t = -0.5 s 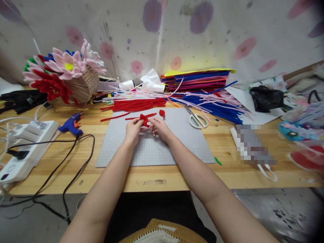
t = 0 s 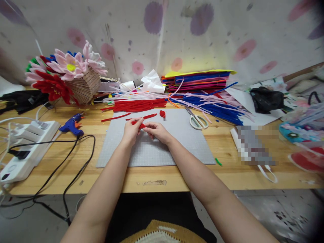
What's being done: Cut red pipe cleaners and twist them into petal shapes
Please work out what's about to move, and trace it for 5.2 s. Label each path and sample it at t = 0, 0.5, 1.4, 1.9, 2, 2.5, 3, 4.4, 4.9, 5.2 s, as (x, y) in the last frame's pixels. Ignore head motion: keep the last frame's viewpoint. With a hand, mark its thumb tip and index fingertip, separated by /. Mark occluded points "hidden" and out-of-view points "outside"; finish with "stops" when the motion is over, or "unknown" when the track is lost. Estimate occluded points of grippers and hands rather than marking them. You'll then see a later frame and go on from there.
red pipe cleaner petal: (141, 125) (144, 124) (175, 111) (174, 115) (172, 116) (167, 115) stops
red pipe cleaner: (115, 117) (115, 117) (115, 117) (115, 117) (115, 117) (118, 117) (109, 107) (149, 117) stops
left hand: (144, 118)/(143, 120) (148, 120)/(146, 123) (143, 117)/(143, 117) (138, 120)/(138, 118) (138, 120)/(138, 119) (124, 119)/(125, 115) (106, 116)/(106, 113) (152, 127)/(153, 129) (152, 128)/(154, 129) (154, 130)/(154, 131)
right hand: (144, 128)/(142, 128) (145, 128)/(146, 131) (173, 115)/(171, 115) (172, 119)/(171, 117) (172, 119)/(170, 118) (175, 114)/(173, 111) (158, 117)/(155, 113) (151, 120)/(151, 122) (150, 121)/(153, 124) (149, 123)/(152, 125)

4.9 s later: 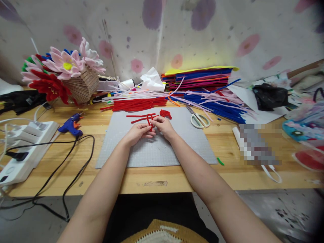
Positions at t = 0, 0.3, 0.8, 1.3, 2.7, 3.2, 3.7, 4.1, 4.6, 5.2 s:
red pipe cleaner: (149, 117) (148, 118) (153, 120) (155, 124) (148, 143) stops
red pipe cleaner: (141, 120) (141, 120) (141, 120) (141, 120) (145, 116) (151, 114) (153, 117) (152, 117) (155, 120) (155, 123)
left hand: (152, 127)/(154, 128) (154, 129)/(154, 130) (154, 130)/(155, 131) (156, 133)/(157, 133) (134, 120)/(135, 120) (147, 124)/(147, 124) (154, 127)/(154, 128) (155, 128)/(155, 129) (155, 129)/(155, 130) (156, 130)/(156, 132)
right hand: (150, 121)/(153, 123) (149, 122)/(152, 125) (156, 115)/(150, 116) (155, 115)/(155, 118) (155, 120)/(154, 116) (155, 116)/(153, 119) (154, 119)/(156, 120) (153, 120)/(155, 122) (158, 115)/(150, 117) (156, 116)/(153, 118)

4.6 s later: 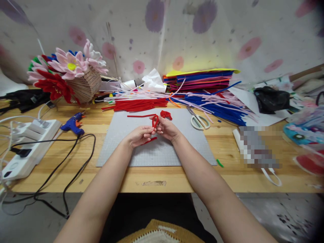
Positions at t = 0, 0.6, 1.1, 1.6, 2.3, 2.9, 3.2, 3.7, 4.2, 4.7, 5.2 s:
red pipe cleaner: (155, 121) (156, 123) (156, 125) (153, 127) (151, 133) (151, 133) (151, 133) hidden hidden hidden hidden
red pipe cleaner: (141, 116) (141, 116) (141, 116) (141, 116) (148, 118) (151, 117) (152, 116) (154, 118) (153, 119) (156, 121) (158, 122)
left hand: (155, 129)/(155, 131) (156, 131)/(156, 132) (157, 131)/(156, 132) (152, 128)/(152, 130) (137, 121)/(140, 120) (145, 120)/(146, 117) (146, 120)/(147, 119) (156, 125)/(156, 126) (155, 125)/(155, 127) (157, 127)/(158, 127) (158, 130)/(159, 128)
right hand: (158, 115)/(151, 118) (156, 116)/(153, 118) (155, 117)/(155, 119) (155, 117)/(155, 120) (158, 120)/(156, 117) (157, 118)/(155, 119) (156, 116)/(154, 119) (155, 116)/(152, 120) (154, 118)/(149, 119) (158, 116)/(154, 117) (159, 114)/(157, 118)

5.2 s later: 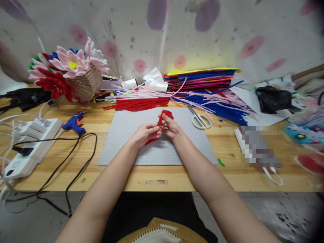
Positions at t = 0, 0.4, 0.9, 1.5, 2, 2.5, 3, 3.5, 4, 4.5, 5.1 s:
red pipe cleaner: (151, 141) (151, 141) (151, 141) (151, 141) (151, 141) (151, 141) (151, 141) (151, 141) (151, 141) (150, 129) (154, 123)
red pipe cleaner: hidden hidden hidden (152, 133) (150, 128) (150, 124) (155, 116) (152, 117) (147, 124) (143, 121) (149, 126)
red pipe cleaner: (160, 122) (160, 124) (158, 126) (141, 119) (141, 123) (144, 120) (148, 121) (148, 118) (143, 117) (136, 115) (146, 120)
left hand: (160, 129)/(161, 127) (163, 132)/(162, 128) (161, 128)/(158, 128) (140, 122)/(139, 121) (144, 124)/(146, 119) (149, 121)/(146, 117) (147, 120)/(145, 112) (151, 123)/(150, 124) (146, 121)/(144, 121) (144, 121)/(141, 116) (151, 126)/(150, 125)
right hand: (161, 113)/(159, 117) (160, 116)/(161, 118) (159, 115)/(160, 117) (152, 128)/(152, 127) (157, 127)/(154, 128) (151, 126)/(151, 126) (154, 121)/(155, 122) (151, 122)/(153, 123) (148, 129)/(146, 125) (154, 131)/(155, 130) (155, 121)/(157, 116)

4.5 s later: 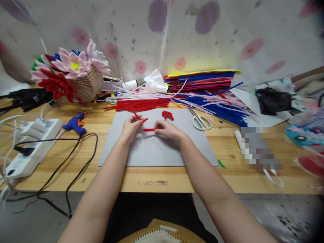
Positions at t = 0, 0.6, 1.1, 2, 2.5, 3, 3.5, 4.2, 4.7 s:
red pipe cleaner: (150, 130) (155, 124) (155, 122) (150, 126) (147, 124) (143, 127) (142, 122) (137, 125) (144, 127)
red pipe cleaner: (144, 122) (150, 127) (150, 124) (150, 124) (146, 124) (142, 124) (141, 120) (137, 124) (142, 123)
red pipe cleaner: (137, 116) (146, 121) (145, 120) (147, 120) (144, 120) (141, 121) (140, 119) (136, 123) (142, 121)
left hand: (144, 121)/(142, 117) (152, 127)/(150, 126) (151, 125)/(149, 124) (151, 124)/(150, 125) (151, 126)/(150, 122) (145, 118)/(146, 119) (136, 112)/(142, 115) (130, 114)/(135, 117) (141, 114)/(141, 118)
right hand: (155, 132)/(155, 131) (155, 122)/(157, 117) (157, 121)/(158, 113) (153, 125)/(148, 120) (152, 127)/(145, 122) (145, 128)/(147, 127) (145, 129)/(146, 135) (141, 132)/(144, 140) (143, 128)/(143, 132)

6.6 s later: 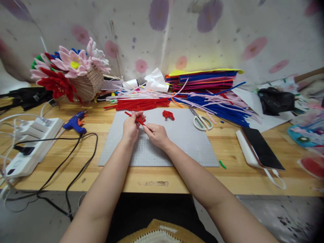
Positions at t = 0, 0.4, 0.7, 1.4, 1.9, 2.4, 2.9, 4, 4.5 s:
red pipe cleaner: (140, 122) (137, 122) (136, 119) (138, 116) (139, 116) (134, 121) (135, 117) (142, 119) (133, 125)
red pipe cleaner: (139, 121) (136, 121) (135, 118) (137, 115) (139, 115) (134, 120) (135, 117) (141, 118) (129, 122)
red pipe cleaner: (138, 120) (135, 121) (133, 116) (136, 113) (138, 113) (134, 119) (134, 115) (140, 115) (126, 119)
left hand: (134, 110)/(142, 113) (124, 108)/(136, 112) (122, 106)/(133, 107) (131, 103)/(138, 103) (135, 103)/(141, 105) (136, 109)/(136, 103) (133, 105)/(134, 102) (144, 116)/(143, 117) (124, 112)/(123, 115)
right hand: (144, 127)/(145, 135) (142, 129)/(142, 136) (140, 124)/(140, 130) (141, 120)/(139, 124) (141, 122)/(141, 125) (136, 119)/(135, 126) (137, 119)/(136, 126) (141, 124)/(138, 129) (144, 123)/(142, 125)

